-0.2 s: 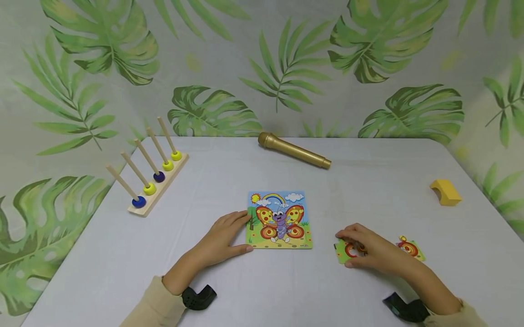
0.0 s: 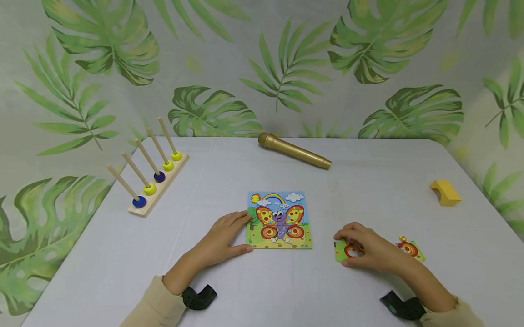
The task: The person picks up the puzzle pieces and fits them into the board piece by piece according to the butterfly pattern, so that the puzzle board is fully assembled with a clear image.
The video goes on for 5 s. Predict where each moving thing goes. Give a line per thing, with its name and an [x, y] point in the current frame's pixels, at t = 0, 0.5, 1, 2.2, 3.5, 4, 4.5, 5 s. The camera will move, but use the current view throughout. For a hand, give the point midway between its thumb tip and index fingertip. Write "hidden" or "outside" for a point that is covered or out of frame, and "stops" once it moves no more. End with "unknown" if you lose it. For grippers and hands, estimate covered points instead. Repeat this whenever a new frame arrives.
green puzzle piece with red wing: [346, 250] [342, 246] [300, 229] [264, 235] stops
right hand: [339, 251] [337, 247] [297, 231] [267, 228] [263, 231] [265, 227] [314, 212] [367, 229]

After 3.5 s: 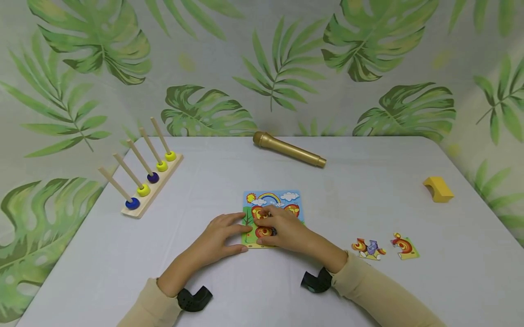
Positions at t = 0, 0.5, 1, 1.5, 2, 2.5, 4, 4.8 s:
puzzle piece with purple butterfly body: [368, 249] [368, 249] [368, 249] [368, 249] [368, 249] [367, 249] [306, 229] [276, 232]
right hand: [259, 230] [261, 227] [309, 211] [362, 227] [363, 241] [364, 245] [304, 228] [272, 232]

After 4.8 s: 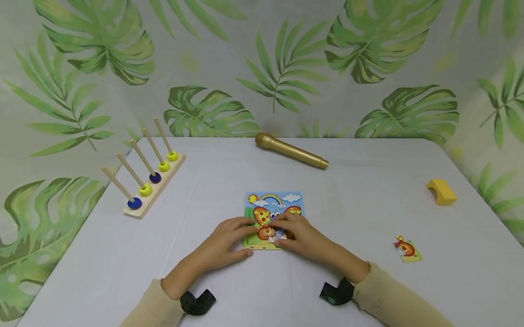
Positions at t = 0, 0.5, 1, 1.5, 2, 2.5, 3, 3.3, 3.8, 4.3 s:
right hand: [274, 233] [272, 235] [277, 234] [282, 229] [344, 216] [404, 227] [412, 238] [409, 242] [404, 248] [399, 252]

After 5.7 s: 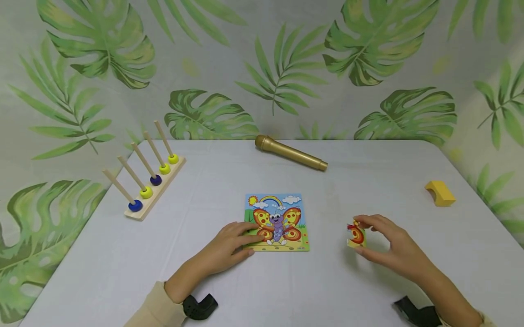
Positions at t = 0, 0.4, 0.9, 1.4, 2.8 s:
puzzle piece with red and yellow wing: [356, 234] [310, 233] [293, 234] stops
left hand: [263, 244] [263, 244] [264, 244] [278, 246] [255, 222]
right hand: [356, 234] [311, 233] [296, 232] [294, 233] [298, 226]

